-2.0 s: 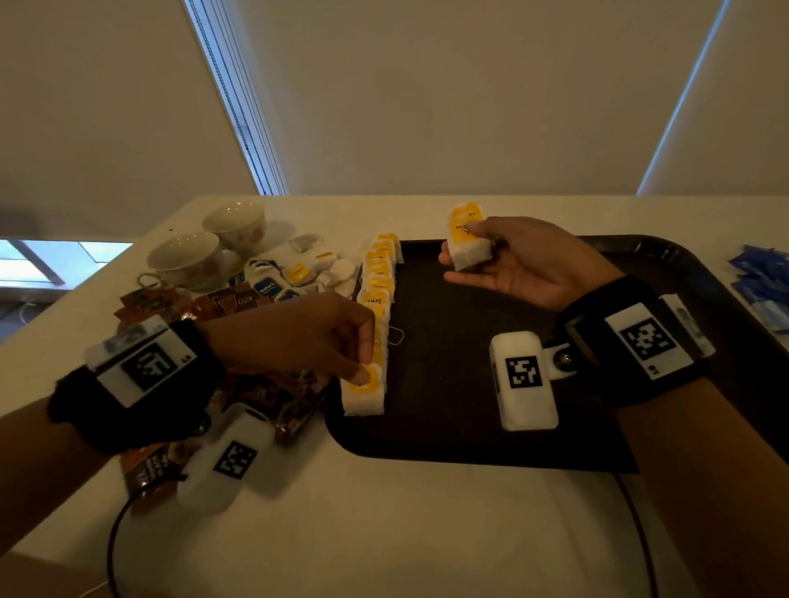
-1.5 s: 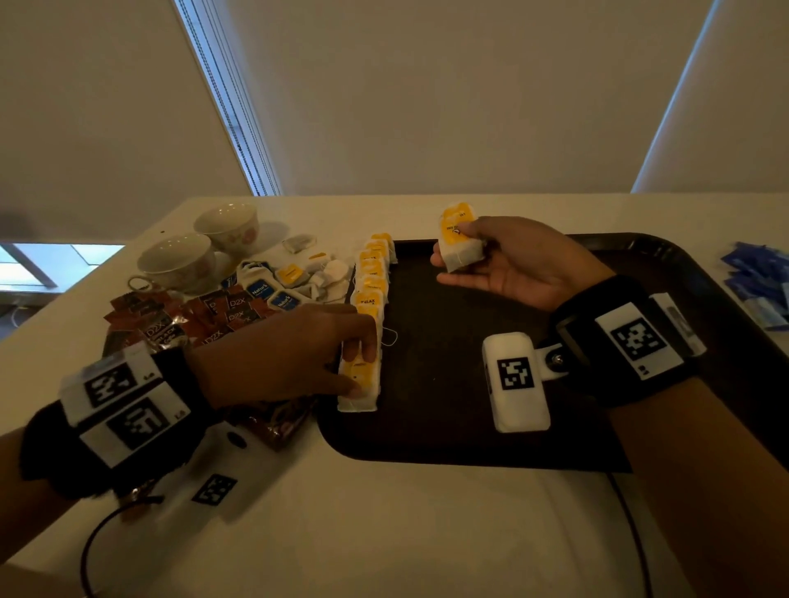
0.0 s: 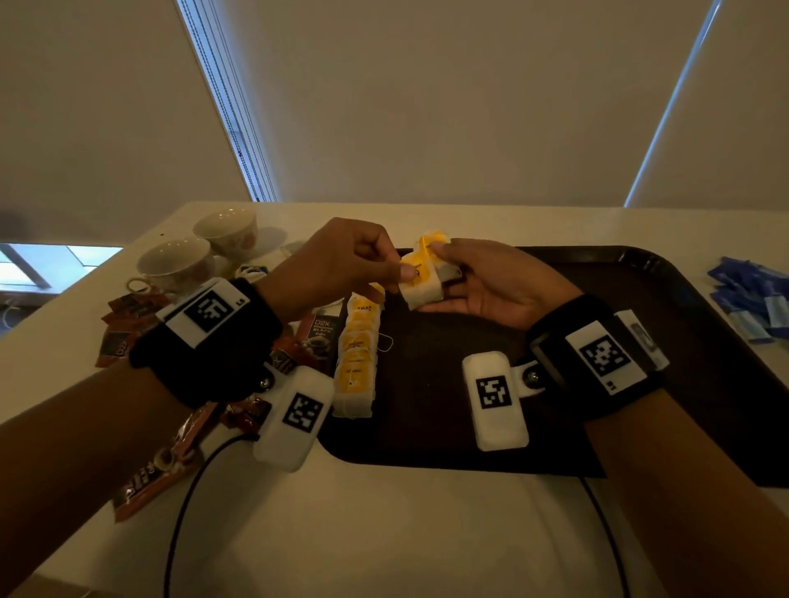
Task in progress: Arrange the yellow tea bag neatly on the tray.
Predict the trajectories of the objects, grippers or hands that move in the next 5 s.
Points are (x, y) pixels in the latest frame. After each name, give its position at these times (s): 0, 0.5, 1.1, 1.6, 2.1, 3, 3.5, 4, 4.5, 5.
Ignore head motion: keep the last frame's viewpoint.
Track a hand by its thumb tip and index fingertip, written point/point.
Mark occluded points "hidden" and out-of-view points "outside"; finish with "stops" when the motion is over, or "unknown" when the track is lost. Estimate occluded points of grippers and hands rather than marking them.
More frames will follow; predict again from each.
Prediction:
yellow-tagged tea bag: (419, 280) (391, 294) (351, 405) (355, 412) stops
yellow-tagged tea bag: hidden hidden hidden hidden hidden (436, 265) (447, 246) (413, 252) (400, 251) (397, 247)
yellow-tagged tea bag: hidden (439, 255) (443, 256) (441, 259) (431, 254) (434, 248) (383, 224) (309, 180) (290, 178) (316, 206)
left hand: (411, 271)/(397, 271) (382, 284)/(375, 275) (356, 396)/(357, 372) (359, 420)/(372, 404) (426, 256)/(419, 254) (419, 248)/(425, 241) (379, 212)/(382, 214) (304, 171)/(305, 171) (270, 151)/(291, 160) (317, 197)/(317, 173)
right hand: (428, 246)/(414, 255) (432, 246)/(420, 252) (437, 246)/(427, 251) (433, 249)/(423, 253) (428, 249)/(418, 247) (439, 239)/(439, 234) (456, 233)/(454, 232) (415, 248)/(420, 242) (404, 250)/(409, 242) (379, 207)/(392, 215)

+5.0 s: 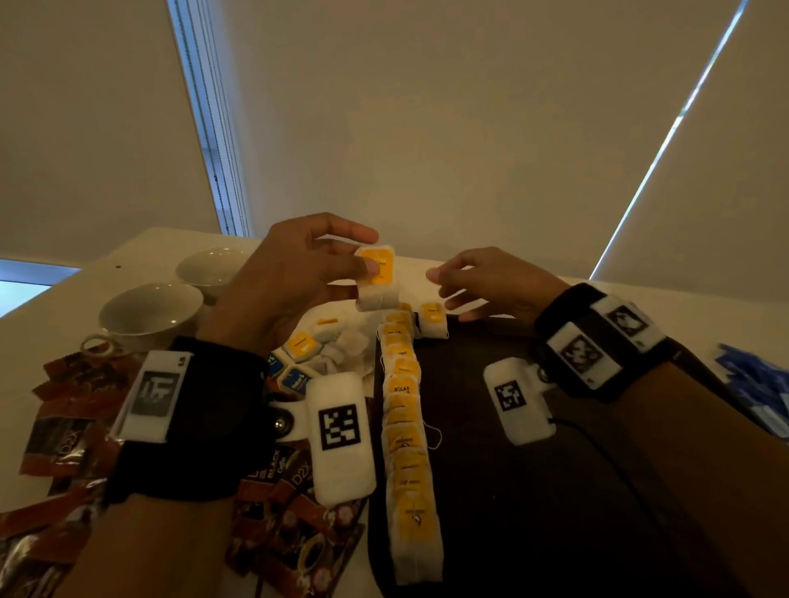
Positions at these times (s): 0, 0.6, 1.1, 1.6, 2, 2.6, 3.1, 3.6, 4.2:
yellow-tagged tea bag: (376, 276) (455, 309) (433, 331) stops
yellow-tagged tea bag: hidden hidden hidden hidden hidden hidden (375, 275) (445, 300) (453, 285)
yellow-tagged tea bag: hidden hidden hidden hidden hidden hidden (387, 288) (457, 347) (502, 327)
yellow-tagged tea bag: hidden hidden hidden hidden hidden hidden (395, 290) (466, 354) (520, 347)
left hand: (378, 266)/(379, 237) (406, 241)/(401, 229) (339, 204)/(339, 194) (302, 194)/(302, 182) (187, 180)/(190, 167) (191, 188)/(192, 174) (305, 234)/(307, 234) (456, 298)/(442, 283) (461, 275)/(455, 270)
right hand: (425, 274)/(432, 282) (456, 303)/(466, 296) (435, 329)/(444, 324) (422, 311)/(448, 307) (313, 362)/(282, 317) (304, 349)/(302, 337) (364, 274)/(360, 264) (431, 322)/(435, 297) (488, 275)/(466, 291)

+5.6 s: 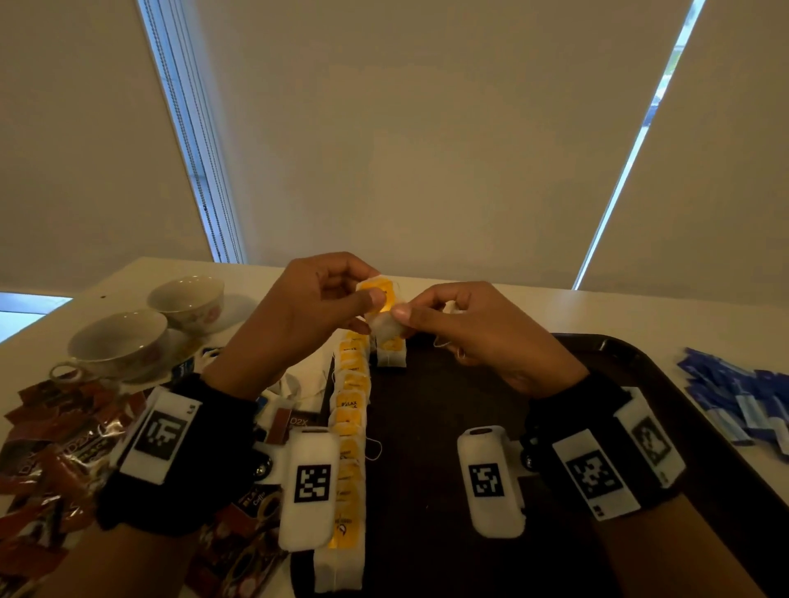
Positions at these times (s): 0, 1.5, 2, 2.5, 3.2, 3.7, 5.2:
yellow-tagged tea bag: (381, 307) (395, 353) stops
yellow-tagged tea bag: hidden (524, 312) (524, 316) (468, 317) (435, 323) (421, 329) (386, 365)
left hand: (381, 290)/(386, 284) (401, 351)/(410, 329) (407, 353)/(417, 339) (478, 319)/(459, 325) (409, 298)/(426, 307) (416, 314)/(421, 291) (432, 315)/(430, 306)
right hand: (397, 303)/(397, 318) (498, 260)/(485, 287) (493, 257)/(477, 289) (483, 234)/(431, 299) (437, 296)/(425, 321) (435, 323)/(437, 321) (483, 245)/(437, 301)

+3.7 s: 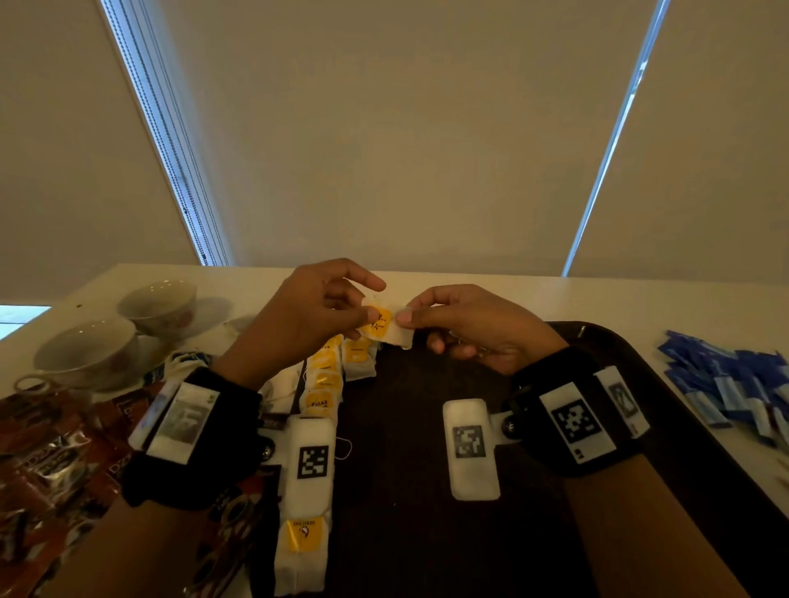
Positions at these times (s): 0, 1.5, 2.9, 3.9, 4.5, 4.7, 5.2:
yellow-tagged tea bag: (386, 325) (355, 360) stops
yellow-tagged tea bag: hidden (462, 334) (417, 328) (359, 389) (357, 384) stops
left hand: (379, 311)/(383, 286) (397, 311)/(395, 301) (413, 313)/(420, 295) (368, 381)/(364, 369) (360, 380)/(343, 365) (339, 342)/(323, 320) (162, 331)/(180, 330)
right hand: (397, 319)/(401, 316) (444, 236)/(402, 296) (415, 315)/(409, 286) (408, 285)/(408, 267) (414, 289)/(409, 274) (423, 281)/(416, 268) (471, 265)/(453, 246)

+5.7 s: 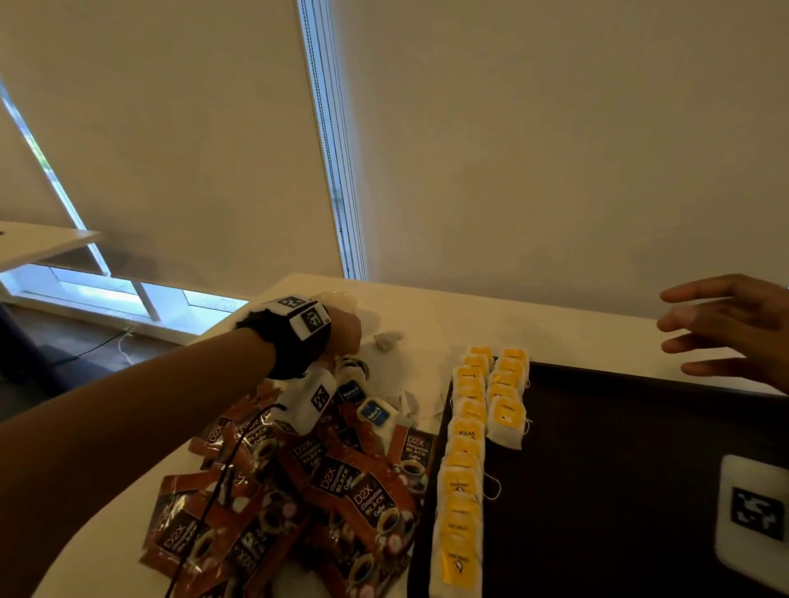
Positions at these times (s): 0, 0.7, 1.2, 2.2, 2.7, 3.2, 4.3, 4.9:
yellow-tagged tea bag: hidden hidden hidden (411, 321) (506, 340) (511, 423) (502, 437) (500, 423)
yellow-tagged tea bag: hidden hidden hidden (423, 316) (548, 349) (653, 333) (667, 333) (607, 375)
left hand: (342, 352)/(348, 351) (365, 345)/(377, 357) (392, 353)/(392, 332) (425, 321)/(418, 317) (521, 348)/(510, 336) (530, 417)/(529, 405) (516, 434)/(514, 418) (482, 304)/(478, 294)
right hand: (727, 325)/(655, 293) (730, 330)/(655, 292) (737, 334)/(657, 295) (691, 299)/(673, 284) (547, 359)/(538, 353) (661, 322)/(655, 319) (676, 318)/(673, 314) (613, 361)/(610, 351)

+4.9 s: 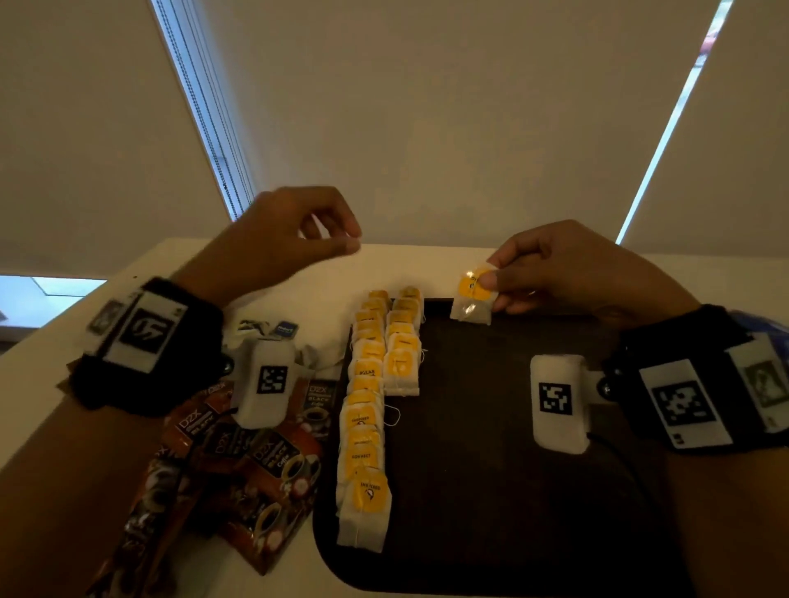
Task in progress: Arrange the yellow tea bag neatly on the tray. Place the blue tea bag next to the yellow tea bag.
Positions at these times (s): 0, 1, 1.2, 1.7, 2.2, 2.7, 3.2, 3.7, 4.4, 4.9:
yellow-tagged tea bag: (475, 295) (392, 384) (393, 383) (393, 383) (393, 383) (393, 383) (393, 383) (393, 383) hidden hidden
yellow-tagged tea bag: hidden hidden hidden (320, 353) (303, 328) (331, 285) (412, 399) (400, 404) (408, 397) (408, 397)
left hand: (362, 243)/(358, 234) (229, 246)/(227, 243) (210, 236)/(206, 234) (161, 223)/(155, 220) (197, 240)/(193, 236) (326, 281)/(316, 284) (301, 280)/(310, 266) (299, 281)/(303, 265) (197, 247)/(196, 237) (118, 237)/(120, 227)
right hand: (481, 283)/(480, 275) (398, 376)/(409, 375) (363, 330)/(377, 314) (322, 362)/(320, 340) (299, 314)/(290, 318) (337, 290)/(339, 275) (416, 392)/(411, 385) (409, 392)/(403, 376) (390, 356)/(398, 337) (232, 360)/(217, 315)

